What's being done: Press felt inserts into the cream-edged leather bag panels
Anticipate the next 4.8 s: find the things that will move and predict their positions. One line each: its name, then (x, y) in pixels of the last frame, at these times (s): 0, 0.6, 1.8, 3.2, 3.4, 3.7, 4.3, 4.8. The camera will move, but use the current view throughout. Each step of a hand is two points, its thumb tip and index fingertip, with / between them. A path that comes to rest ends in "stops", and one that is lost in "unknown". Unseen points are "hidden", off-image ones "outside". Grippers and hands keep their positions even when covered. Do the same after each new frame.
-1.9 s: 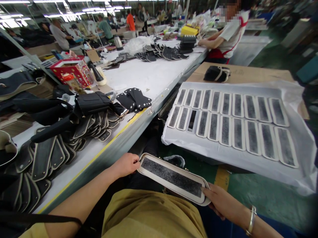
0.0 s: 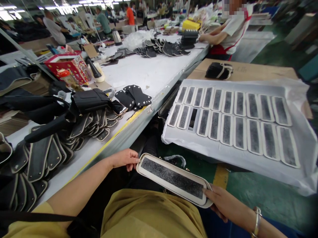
black bag with cream-edged felt-lined panel: (172, 179) (172, 178) (170, 178) (165, 175) stops
left hand: (142, 160)/(136, 164) (145, 161)/(136, 161) (167, 207)/(171, 180) (187, 197)/(190, 192) (187, 198)/(189, 194) (186, 197)/(189, 194) (186, 194)/(189, 191) (186, 192)/(191, 189)

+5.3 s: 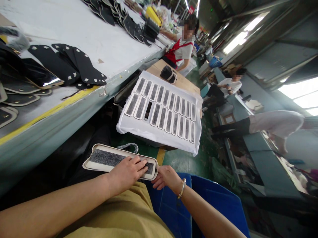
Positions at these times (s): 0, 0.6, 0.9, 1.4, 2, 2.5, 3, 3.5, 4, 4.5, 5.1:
black bag with cream-edged felt-lined panel: (122, 162) (122, 163) (122, 163) (124, 164) (127, 165) (128, 165) (128, 166) (128, 166) (128, 167) (128, 172) (128, 168)
left hand: (141, 174)/(147, 169) (141, 174)/(147, 169) (141, 174)/(147, 168) (106, 144)/(109, 140) (98, 151)/(88, 151) (116, 153)/(120, 143) (130, 159)/(139, 158) (143, 161)/(142, 162) (143, 161)/(144, 164) (145, 166)/(141, 168) (147, 160)/(145, 161)
right hand: (154, 166)/(152, 178) (158, 169)/(156, 174) (152, 167)/(154, 173) (152, 168)/(154, 175) (150, 168)/(154, 174) (156, 163)/(156, 156) (155, 161)/(152, 161) (155, 161)/(152, 163) (155, 162)/(152, 165) (154, 167)/(153, 169) (154, 165)/(153, 166)

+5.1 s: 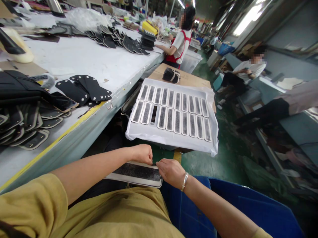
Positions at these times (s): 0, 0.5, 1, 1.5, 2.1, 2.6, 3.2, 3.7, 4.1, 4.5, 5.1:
left hand: (151, 163)/(150, 165) (149, 164)/(150, 165) (144, 161)/(150, 162) (131, 158)/(136, 158) (129, 161)/(135, 163) (128, 162)/(133, 164) (128, 163)/(133, 163) (116, 157)/(123, 158) (114, 158)/(123, 160) (114, 158)/(122, 159) (106, 156)/(115, 156)
right hand: (159, 167)/(158, 169) (155, 164)/(159, 168) (154, 163)/(150, 164) (145, 163)/(143, 161) (144, 164)/(142, 165) (143, 163)/(140, 162) (136, 162)/(133, 162) (132, 160)/(130, 161) (127, 159)/(125, 159) (120, 158)/(119, 160) (113, 156)/(115, 158)

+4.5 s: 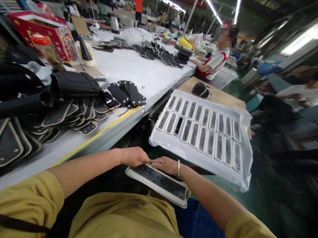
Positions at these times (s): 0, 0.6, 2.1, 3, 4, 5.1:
left hand: (146, 163)/(151, 166) (139, 159)/(146, 161) (172, 200)/(172, 200) (171, 199)/(173, 198) (170, 196)/(170, 196) (153, 189)/(159, 187)
right hand: (151, 165)/(147, 166) (145, 162)/(143, 163) (183, 207)/(182, 206) (183, 204)/(182, 204) (184, 209)/(183, 199) (177, 213)/(171, 198)

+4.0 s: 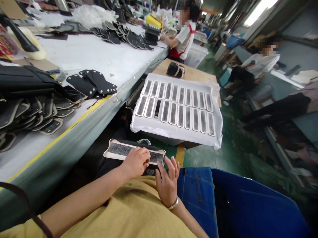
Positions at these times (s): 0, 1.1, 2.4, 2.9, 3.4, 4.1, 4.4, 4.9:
black bag with cream-edged felt-lined panel: (136, 155) (136, 151) (137, 151) (137, 150) (135, 147) (132, 149) stops
left hand: (147, 163)/(147, 163) (129, 161)/(135, 158) (118, 155)/(119, 154) (118, 153)/(117, 156) (114, 152)/(116, 149) (104, 150)/(106, 152) (103, 149)/(106, 151) (104, 147)/(106, 145)
right hand: (160, 170)/(157, 162) (156, 175)/(150, 165) (137, 168)/(136, 159) (133, 167)/(131, 158) (126, 164)/(124, 154) (120, 164)/(118, 154) (116, 163)/(114, 153) (114, 162)/(110, 150)

